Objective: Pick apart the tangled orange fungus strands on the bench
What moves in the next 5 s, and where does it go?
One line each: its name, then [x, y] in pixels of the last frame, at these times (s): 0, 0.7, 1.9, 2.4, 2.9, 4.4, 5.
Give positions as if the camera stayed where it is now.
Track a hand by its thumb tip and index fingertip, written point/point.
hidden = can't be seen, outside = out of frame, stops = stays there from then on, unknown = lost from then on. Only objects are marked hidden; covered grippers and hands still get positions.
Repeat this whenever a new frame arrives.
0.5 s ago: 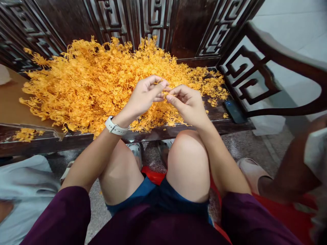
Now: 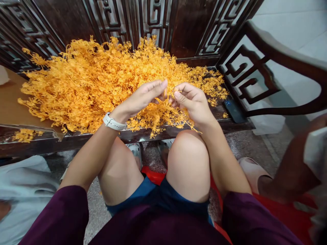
orange fungus strand cluster: [171, 109] [168, 117] [160, 103] [166, 98] [166, 118] [168, 101] [166, 111]
left hand: [171, 83]/[163, 97] [174, 96]/[159, 110] [156, 63]/[151, 86] [170, 77]/[163, 93] [176, 114]/[169, 113] [174, 98]/[165, 102] [174, 112]/[164, 113]
right hand: [173, 92]/[173, 96] [179, 103]/[178, 107] [192, 78]/[184, 85] [175, 91]/[176, 98] [178, 95]/[177, 105] [175, 93]/[176, 96] [179, 102]/[179, 102]

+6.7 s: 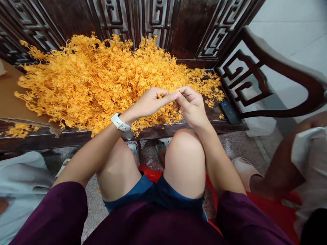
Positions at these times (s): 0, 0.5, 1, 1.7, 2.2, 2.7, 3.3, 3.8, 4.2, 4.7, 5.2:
orange fungus strand cluster: [169, 103] [166, 107] [150, 94] [150, 90] [161, 90] [163, 93] [169, 93] [170, 99] [169, 107] [171, 107] [165, 106]
left hand: [184, 94]/[161, 105] [181, 88]/[163, 106] [148, 50]/[150, 91] [155, 65]/[158, 80] [177, 85]/[164, 87] [174, 81]/[171, 86] [174, 78]/[168, 84] [174, 77]/[169, 84] [178, 86]/[172, 91] [183, 94]/[171, 96] [177, 80]/[174, 89]
right hand: [176, 91]/[175, 96] [181, 92]/[179, 101] [182, 100]/[179, 103] [184, 89]/[183, 88] [172, 94]/[170, 101] [174, 94]/[169, 98] [177, 91]/[179, 92] [177, 99]/[177, 98] [185, 107]/[184, 105] [191, 112]/[190, 109] [172, 103]/[173, 102]

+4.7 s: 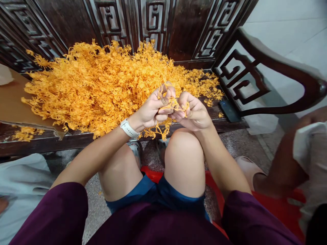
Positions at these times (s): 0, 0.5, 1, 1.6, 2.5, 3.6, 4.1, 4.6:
orange fungus strand cluster: [169, 106] [163, 106] [151, 94] [168, 98] [158, 107] [166, 93] [190, 128] [192, 127]
left hand: [179, 93]/[169, 96] [173, 81]/[171, 89] [157, 73]/[159, 81] [174, 89]/[167, 93] [173, 91]/[165, 97] [170, 92]/[177, 91] [181, 117]/[185, 117] [181, 119]/[196, 112]
right hand: [187, 110]/[187, 108] [169, 103]/[171, 102] [191, 89]/[188, 92] [177, 91]/[177, 95] [186, 99]/[182, 104] [158, 121]/[158, 114] [170, 105]/[169, 106] [170, 101]/[176, 102]

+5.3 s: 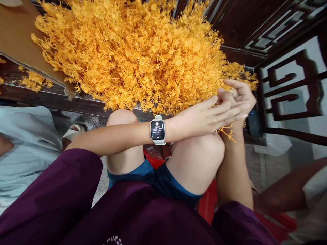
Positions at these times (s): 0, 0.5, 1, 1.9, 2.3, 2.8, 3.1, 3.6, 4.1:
orange fungus strand cluster: [226, 133] [202, 130] [189, 122] [198, 105] [207, 96] [208, 98] [197, 90] [200, 77] [201, 82]
left hand: [212, 120]/[247, 117] [235, 112]/[262, 101] [222, 119]/[203, 113] [243, 82]/[212, 91] [236, 80]/[214, 96] [224, 89]/[210, 99] [224, 66]/[209, 82] [211, 73]/[204, 79] [206, 81]/[203, 85]
right hand: [218, 90]/[225, 82] [246, 84]/[243, 88] [268, 79]/[245, 95] [231, 85]/[223, 86] [227, 88]/[222, 94] [233, 98]/[224, 100] [256, 104]/[242, 106] [304, 87]/[302, 77] [253, 78]/[249, 85]

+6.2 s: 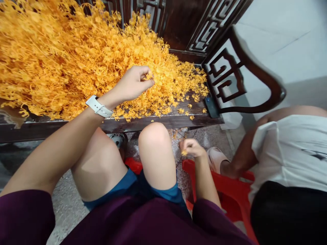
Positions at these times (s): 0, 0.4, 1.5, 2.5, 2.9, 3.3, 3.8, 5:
orange fungus strand cluster: [150, 76] [152, 76] [177, 84] [173, 78] [180, 89] [177, 95] [174, 95] [174, 92]
left hand: [155, 83]/[150, 85] [157, 82]/[153, 84] [195, 62]/[171, 88] [176, 81]/[176, 82] [186, 91]/[181, 97] [187, 100]/[173, 105] [183, 95]/[167, 104] [173, 100]/[174, 88]
right hand: [193, 141]/[187, 141] [197, 113]/[194, 111] [189, 74]/[177, 88] [196, 80]/[187, 86] [193, 83]/[189, 89] [189, 93]/[182, 101] [185, 95]/[179, 103] [184, 93]/[183, 89]

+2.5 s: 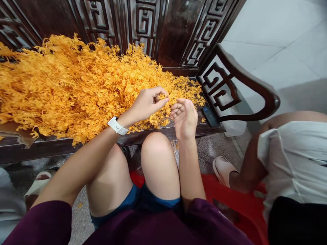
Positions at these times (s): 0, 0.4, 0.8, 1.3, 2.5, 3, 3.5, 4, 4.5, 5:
orange fungus strand cluster: [165, 97] [170, 107] [166, 114] [164, 114] [167, 109] [168, 116] [161, 120] [156, 100] [163, 110] [169, 111]
left hand: [167, 100]/[168, 100] [176, 109]/[172, 114] [173, 120]/[165, 123] [169, 116]/[160, 121] [166, 116]/[167, 105] [168, 123]/[158, 124] [168, 129]/[157, 127] [166, 101]/[162, 102] [165, 119]/[169, 106] [169, 112]/[168, 109]
right hand: [184, 99]/[178, 103] [180, 103]/[179, 107] [175, 113]/[172, 119] [172, 115]/[170, 120] [175, 110]/[174, 106] [171, 113]/[171, 115] [182, 117]/[179, 121] [217, 118]/[211, 113] [167, 111]/[168, 111] [170, 109]/[172, 113]

